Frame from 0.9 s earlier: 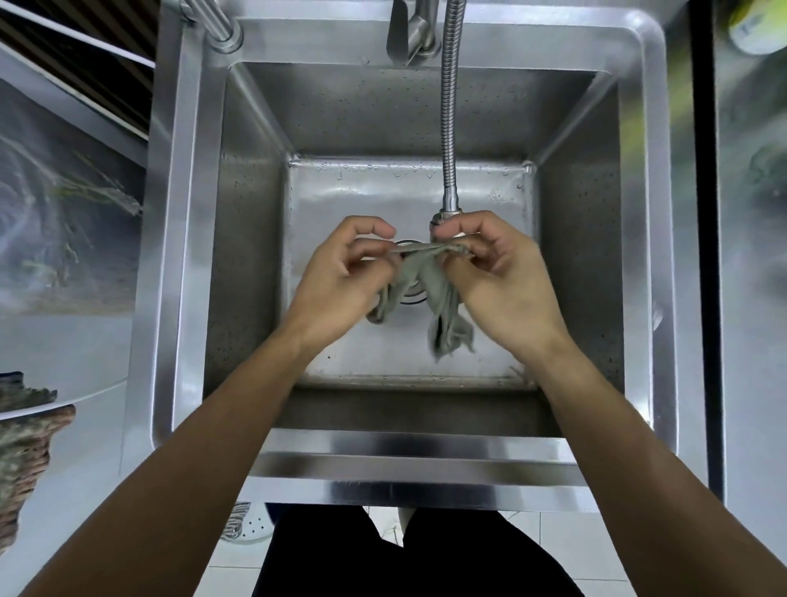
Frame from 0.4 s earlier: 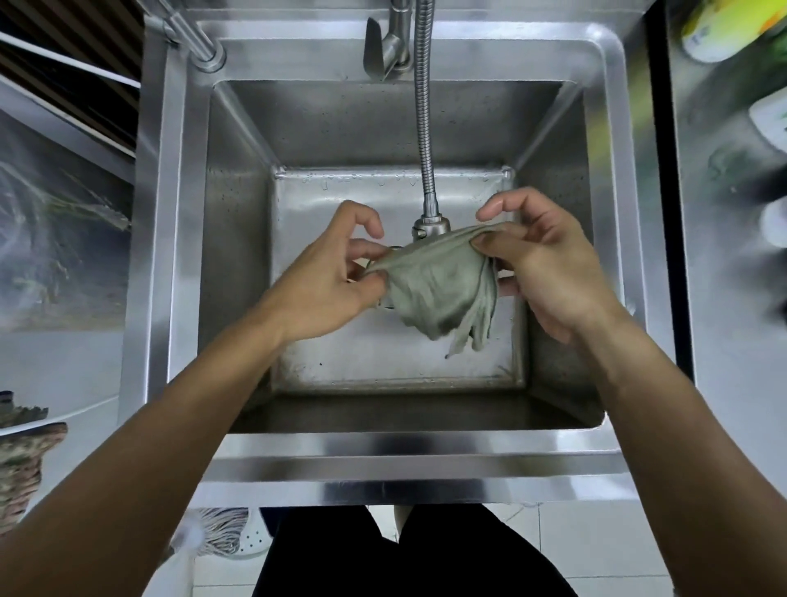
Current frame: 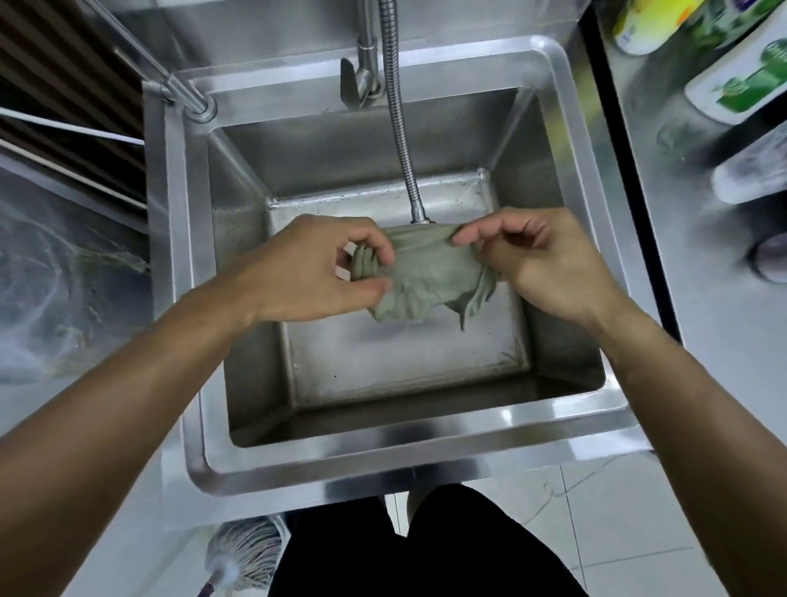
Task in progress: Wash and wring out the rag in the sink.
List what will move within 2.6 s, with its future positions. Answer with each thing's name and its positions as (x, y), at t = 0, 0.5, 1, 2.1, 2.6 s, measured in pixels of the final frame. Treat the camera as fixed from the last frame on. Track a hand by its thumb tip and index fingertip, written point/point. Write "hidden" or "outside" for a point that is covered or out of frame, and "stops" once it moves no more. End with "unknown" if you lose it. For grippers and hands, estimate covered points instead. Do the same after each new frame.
gray-green cloth rag: (424, 271) (481, 296) outside outside outside
left hand: (384, 282)/(393, 269) (437, 243)/(459, 227) outside outside (781, 508)/(771, 496)
right hand: (478, 241)/(456, 238) (575, 298)/(574, 275) outside outside outside

